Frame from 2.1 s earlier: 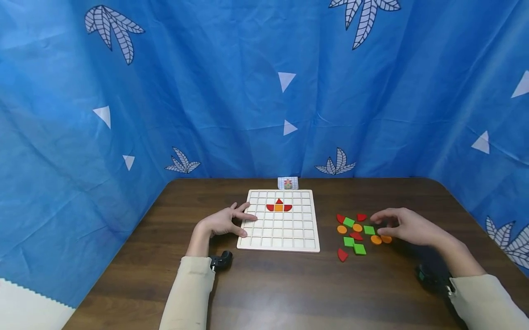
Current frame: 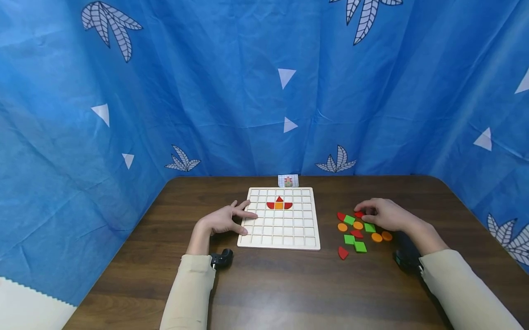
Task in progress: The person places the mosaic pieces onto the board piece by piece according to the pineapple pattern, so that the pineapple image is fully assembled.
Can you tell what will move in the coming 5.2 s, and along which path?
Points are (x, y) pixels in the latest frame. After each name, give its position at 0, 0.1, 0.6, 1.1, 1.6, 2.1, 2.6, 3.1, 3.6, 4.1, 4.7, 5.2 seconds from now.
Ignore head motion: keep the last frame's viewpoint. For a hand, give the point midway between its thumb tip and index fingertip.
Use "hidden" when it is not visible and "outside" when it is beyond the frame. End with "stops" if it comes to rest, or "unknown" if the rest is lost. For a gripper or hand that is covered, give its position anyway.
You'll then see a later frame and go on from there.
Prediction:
red quarter-circle mosaic piece: (359, 214) (361, 214) (367, 216) (373, 217) (373, 217) (360, 210) (327, 200) (296, 202) (274, 209) (270, 213) stops
right hand: (360, 218) (362, 218) (372, 221) (377, 216) (377, 219) (364, 213) (330, 202) (298, 205) (276, 212) (272, 215) stops

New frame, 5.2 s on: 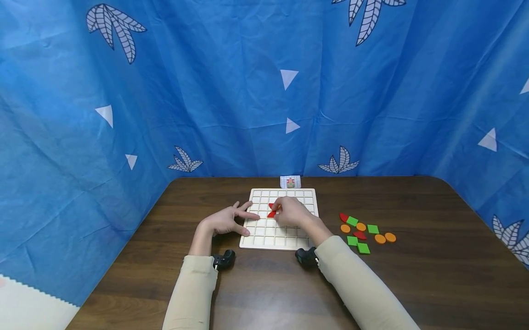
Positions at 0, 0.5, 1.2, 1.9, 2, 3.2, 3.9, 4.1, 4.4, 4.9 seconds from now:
orange round mosaic piece: (390, 237) (390, 237) (390, 237) (390, 237) (390, 237) (390, 237) (388, 233) (382, 228) (366, 219) (350, 212)
right hand: (275, 217) (279, 216) (306, 219) (341, 223) (350, 224) (389, 239) (386, 237) (380, 232) (366, 223) (349, 215)

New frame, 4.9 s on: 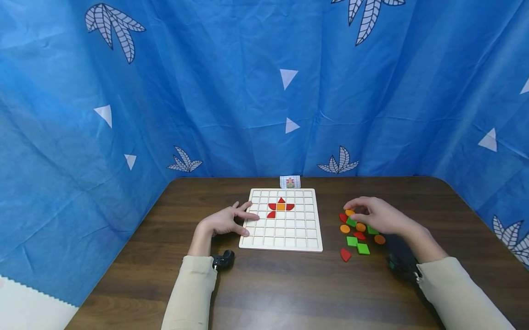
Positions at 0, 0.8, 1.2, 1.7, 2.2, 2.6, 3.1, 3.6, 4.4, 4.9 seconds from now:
orange round mosaic piece: (350, 213) (317, 208) (298, 209) (282, 211) stops
right hand: (348, 215) (316, 210) (296, 212) (281, 215) (279, 216) (279, 216) (280, 216) (289, 215) (311, 220) (333, 223)

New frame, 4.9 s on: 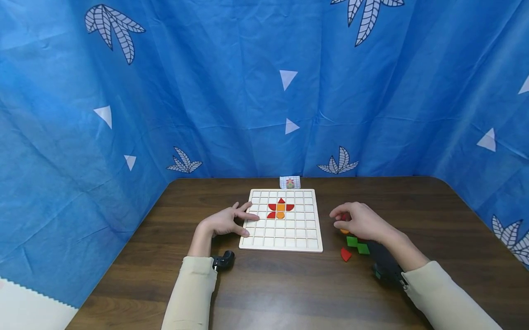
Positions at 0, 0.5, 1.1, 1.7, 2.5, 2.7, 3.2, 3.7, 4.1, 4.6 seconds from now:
right hand: (333, 224) (357, 236) (364, 243) (365, 245) (363, 244) (364, 244) (363, 244) (362, 241) stops

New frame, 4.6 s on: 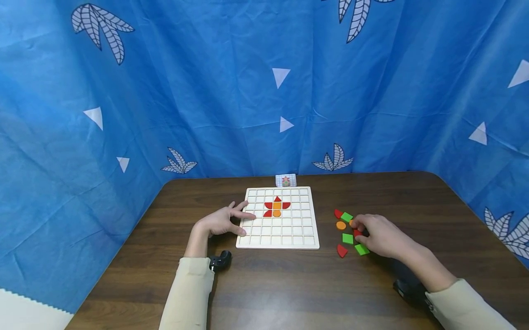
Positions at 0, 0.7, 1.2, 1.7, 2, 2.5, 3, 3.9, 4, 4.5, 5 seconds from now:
red quarter-circle mosaic piece: (357, 232) (354, 228) (329, 217) (303, 212) (289, 212) stops
right hand: (355, 238) (352, 233) (327, 221) (300, 215) (287, 215) (283, 214) (283, 216) (289, 217) (292, 217) (316, 219) (337, 221)

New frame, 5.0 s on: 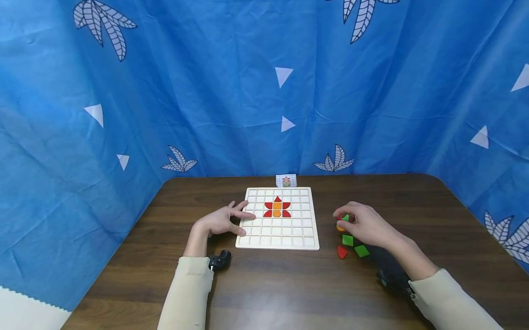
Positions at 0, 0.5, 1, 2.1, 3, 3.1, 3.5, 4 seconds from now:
orange round mosaic piece: (375, 237) (375, 237) (375, 236) (359, 229) (301, 216) (295, 215) (276, 218) (267, 220)
right hand: (337, 223) (363, 228) (374, 241) (356, 232) (299, 219) (292, 219) (273, 222) (265, 223)

